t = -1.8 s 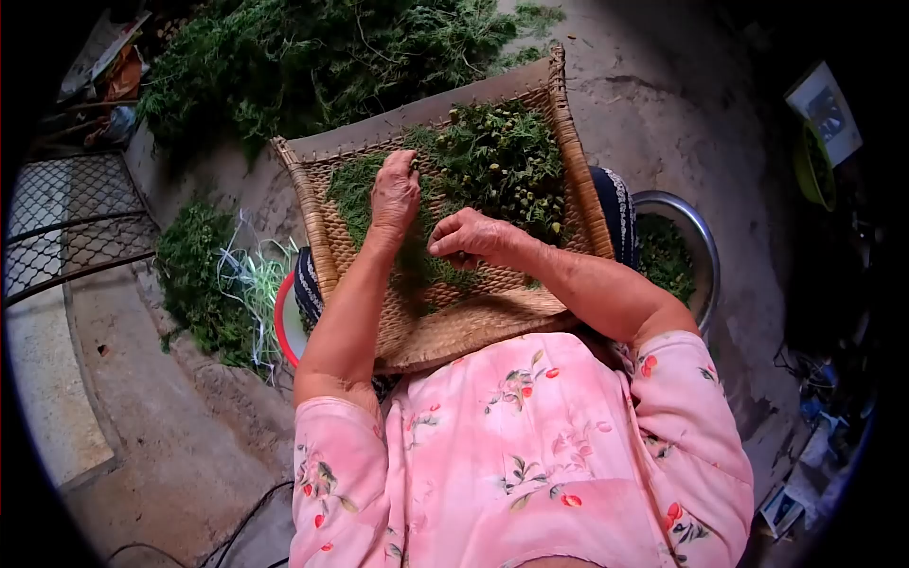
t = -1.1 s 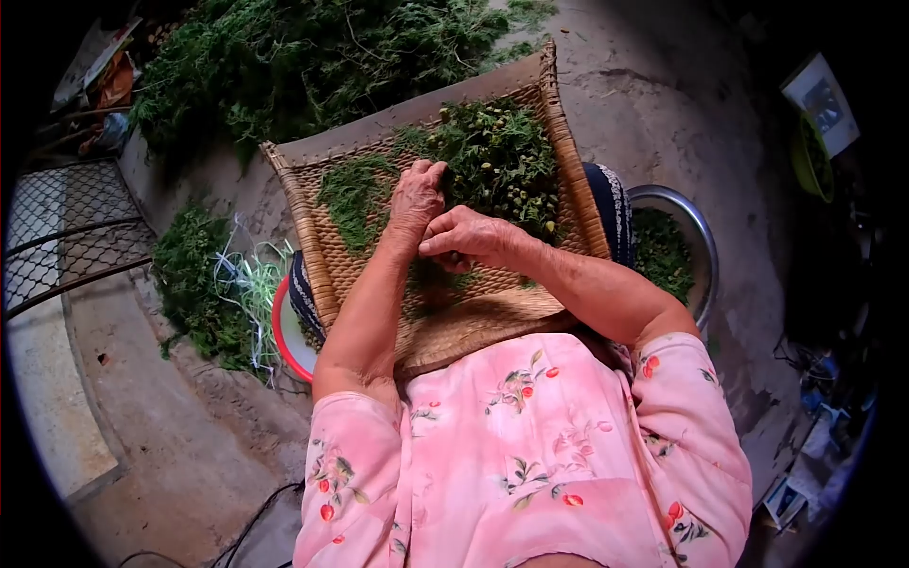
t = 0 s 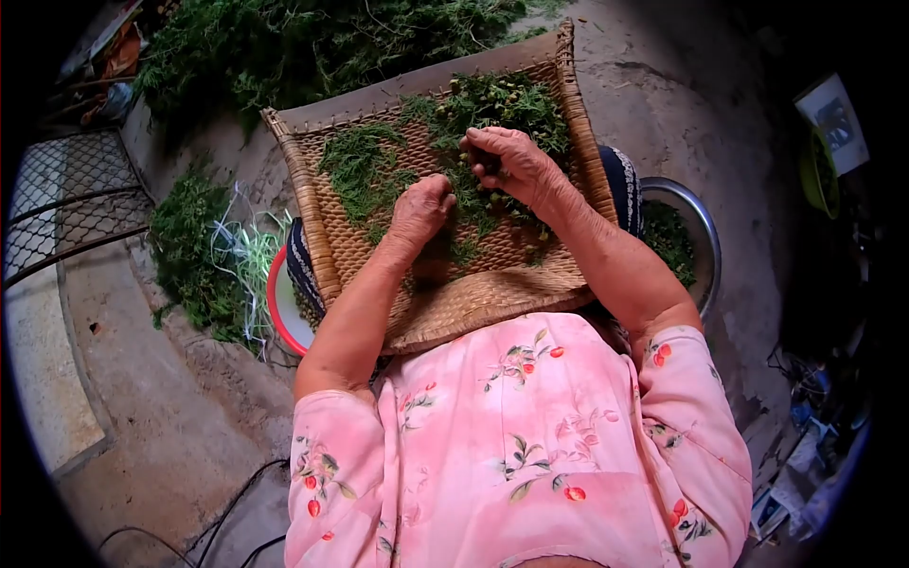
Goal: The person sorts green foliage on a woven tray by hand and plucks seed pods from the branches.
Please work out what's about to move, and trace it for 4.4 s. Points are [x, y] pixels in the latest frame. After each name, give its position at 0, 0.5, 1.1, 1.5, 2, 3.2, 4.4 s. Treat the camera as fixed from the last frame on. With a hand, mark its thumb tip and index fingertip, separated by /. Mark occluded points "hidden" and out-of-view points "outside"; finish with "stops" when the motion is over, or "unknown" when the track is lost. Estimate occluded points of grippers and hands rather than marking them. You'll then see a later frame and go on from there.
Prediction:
handful of green seed pods: [487, 162] [489, 162] [488, 165] [489, 166] [487, 167] [475, 186] [510, 147]
left hand: [449, 200]/[446, 189] [442, 176]/[443, 174] [442, 182]/[437, 172] [435, 171]/[433, 172] [397, 169]/[392, 172] [430, 143]/[454, 139] [420, 188]/[431, 177]
right hand: [475, 129]/[467, 143] [477, 128]/[471, 143] [474, 131]/[469, 147] [475, 134]/[470, 148] [473, 134]/[468, 149] [480, 132]/[460, 164] [509, 104]/[494, 125]

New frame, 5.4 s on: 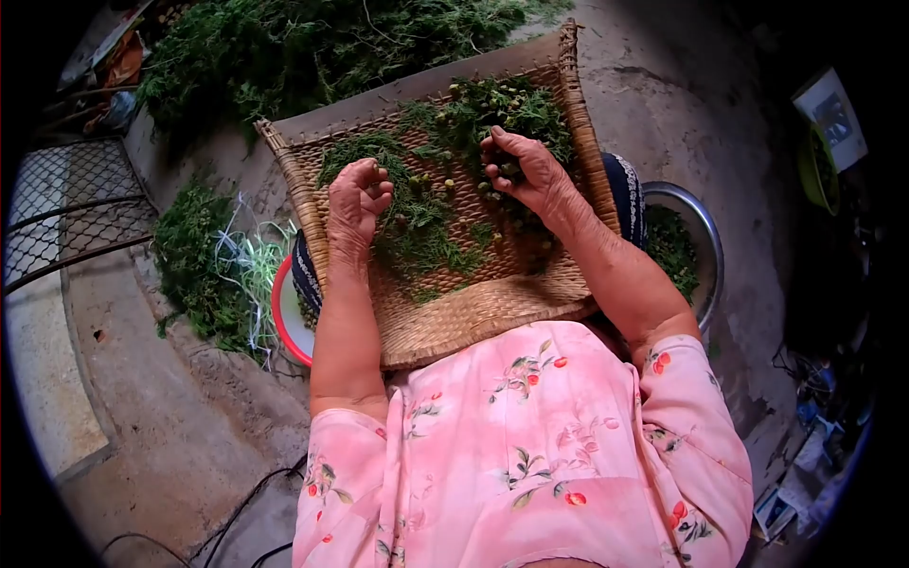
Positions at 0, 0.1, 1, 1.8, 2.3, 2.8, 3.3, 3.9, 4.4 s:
handful of green seed pods: [506, 166] [505, 165] [501, 171] [500, 169] [503, 166] [502, 169] [497, 169] [484, 191] [487, 190]
left hand: [368, 161]/[374, 162] [365, 159]/[371, 159] [424, 171]/[422, 165] [451, 185]/[442, 178] [428, 178]/[434, 159] [444, 177]/[458, 150] [450, 176]/[456, 155] [440, 142]/[469, 146] [393, 142]/[406, 143]
right hand: [499, 125]/[489, 143] [498, 126]/[487, 143] [492, 133]/[484, 151] [491, 130]/[483, 148] [495, 126]/[485, 144] [492, 132]/[484, 148] [491, 131]/[481, 149] [492, 141]/[471, 172] [476, 144]/[461, 173]

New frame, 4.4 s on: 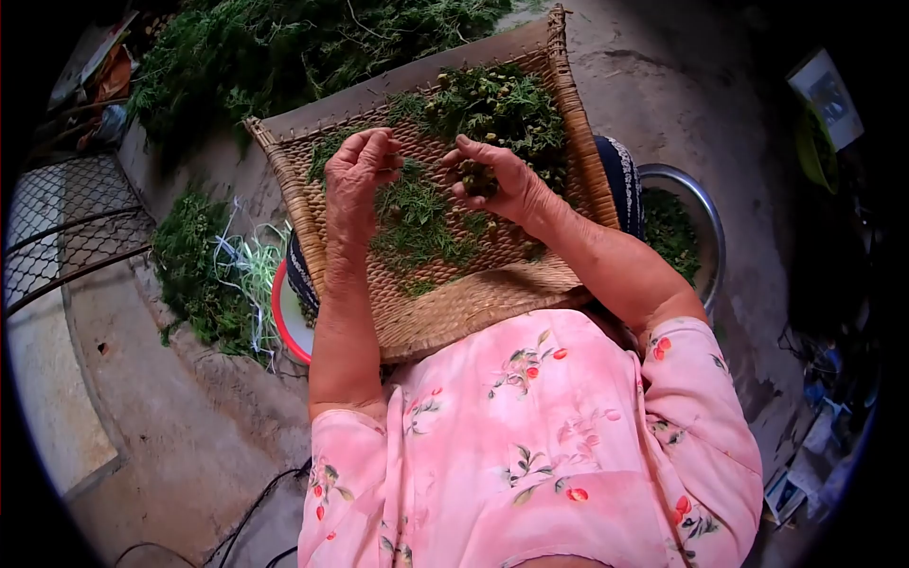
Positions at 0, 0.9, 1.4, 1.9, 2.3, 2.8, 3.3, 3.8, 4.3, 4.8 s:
handful of green seed pods: [477, 177] [486, 165] [489, 158] [492, 155] [492, 158] [493, 158] [487, 177] [476, 185] [468, 183] [601, 126]
left hand: [378, 134]/[392, 135] [448, 189]/[441, 191] [467, 202]/[470, 201] [495, 231]/[498, 202] [499, 222]/[500, 195] [506, 210]/[509, 197] [439, 154]/[454, 143] [440, 145]/[464, 137] [387, 141]/[402, 141] [508, 222]/[512, 194]
right hand: [463, 132]/[450, 162] [469, 126]/[458, 146] [478, 118]/[464, 139] [480, 116]/[467, 136] [479, 117]/[469, 138] [479, 119]/[468, 139] [469, 133]/[459, 154] [472, 133]/[457, 162] [457, 153]/[448, 166] [622, 97]/[594, 93]

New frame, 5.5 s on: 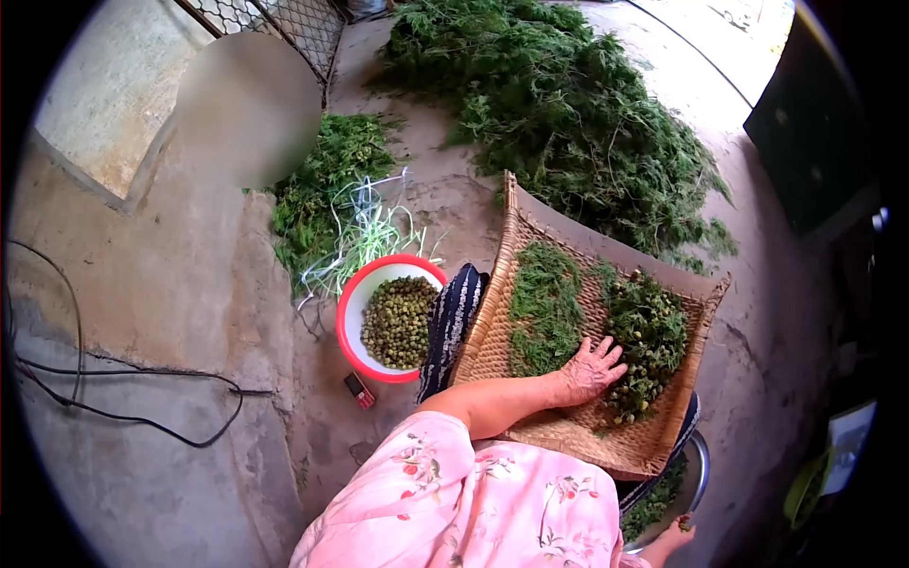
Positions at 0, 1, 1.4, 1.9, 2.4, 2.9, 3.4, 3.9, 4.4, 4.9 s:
left hand: [604, 383]/[623, 363] [599, 414]/[630, 403] [574, 334]/[590, 330] [562, 304]/[561, 299] [582, 321]/[590, 309] [575, 327]/[579, 319] [584, 329]/[587, 321] [584, 322]/[584, 317] [610, 325]/[613, 325] [583, 294]/[589, 283]
right hand: [677, 518]/[688, 514] [724, 340]/[722, 329] [642, 303]/[639, 298] [611, 325]/[607, 317] [614, 324]/[613, 315] [609, 319]/[607, 314] [594, 337]/[595, 329] [613, 329]/[610, 322] [622, 319]/[610, 316] [641, 311]/[624, 320]

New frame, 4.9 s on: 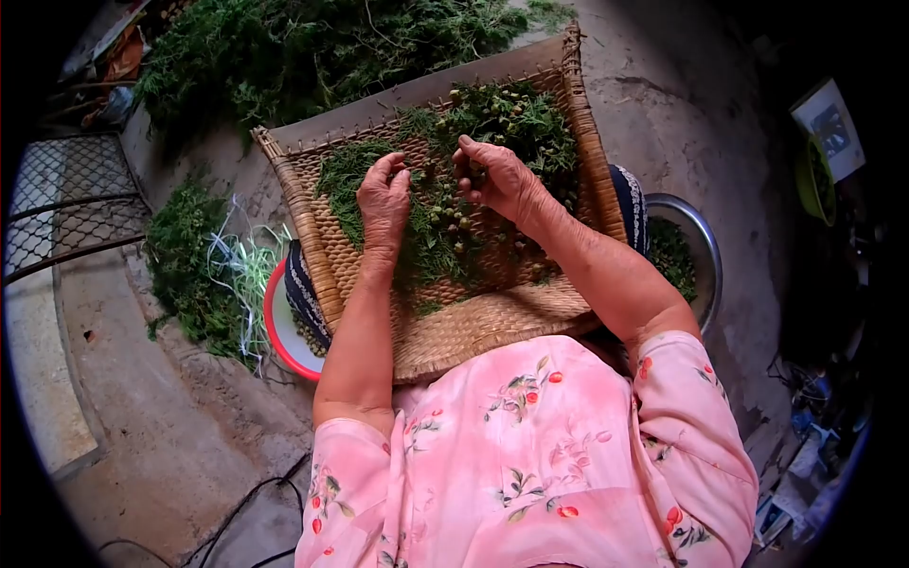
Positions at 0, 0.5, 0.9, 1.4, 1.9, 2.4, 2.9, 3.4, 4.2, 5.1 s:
left hand: [403, 169]/[400, 154] [428, 180]/[431, 160] [467, 172]/[464, 147] [440, 193]/[439, 178] [413, 186]/[411, 180] [442, 192]/[438, 182] [436, 165]/[428, 152] [443, 222]/[431, 201] [427, 182]/[425, 178] [439, 187]/[438, 167]
right hand: [465, 136]/[458, 158] [465, 147]/[458, 166] [483, 126]/[458, 156] [476, 131]/[463, 155] [468, 142]/[463, 158] [468, 143]/[462, 161] [466, 140]/[454, 173] [459, 149]/[455, 169] [461, 148]/[452, 174] [473, 130]/[460, 157]

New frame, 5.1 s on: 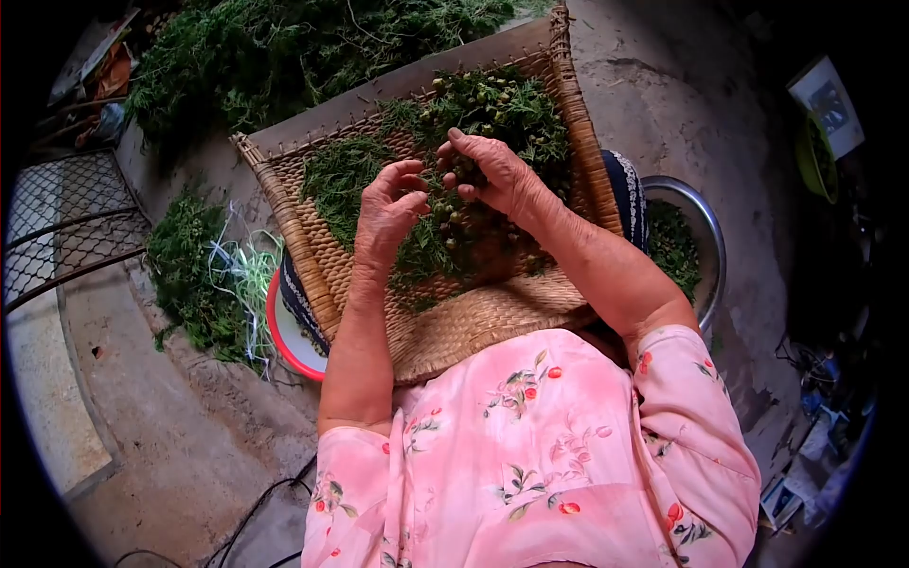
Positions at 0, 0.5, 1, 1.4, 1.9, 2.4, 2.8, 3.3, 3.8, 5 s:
handful of green seed pods: [466, 170] [470, 170] [469, 172] [468, 171] [468, 176] [462, 196] [455, 192] [461, 185] [458, 195] [473, 202]
left hand: [424, 186]/[423, 165] [436, 213]/[435, 199] [455, 217]/[450, 200] [452, 223]/[458, 202] [435, 190]/[430, 174] [444, 191]/[447, 177] [422, 177]/[427, 169] [427, 181]/[417, 170] [451, 198]/[446, 189] [436, 209]/[420, 186]
right hand: [455, 125]/[445, 153] [457, 127]/[448, 150] [454, 130]/[447, 152] [454, 130]/[447, 154] [451, 136]/[446, 159] [449, 143]/[437, 182] [443, 150]/[437, 181] [453, 137]/[438, 169] [440, 158]/[437, 166] [447, 174]/[449, 184]

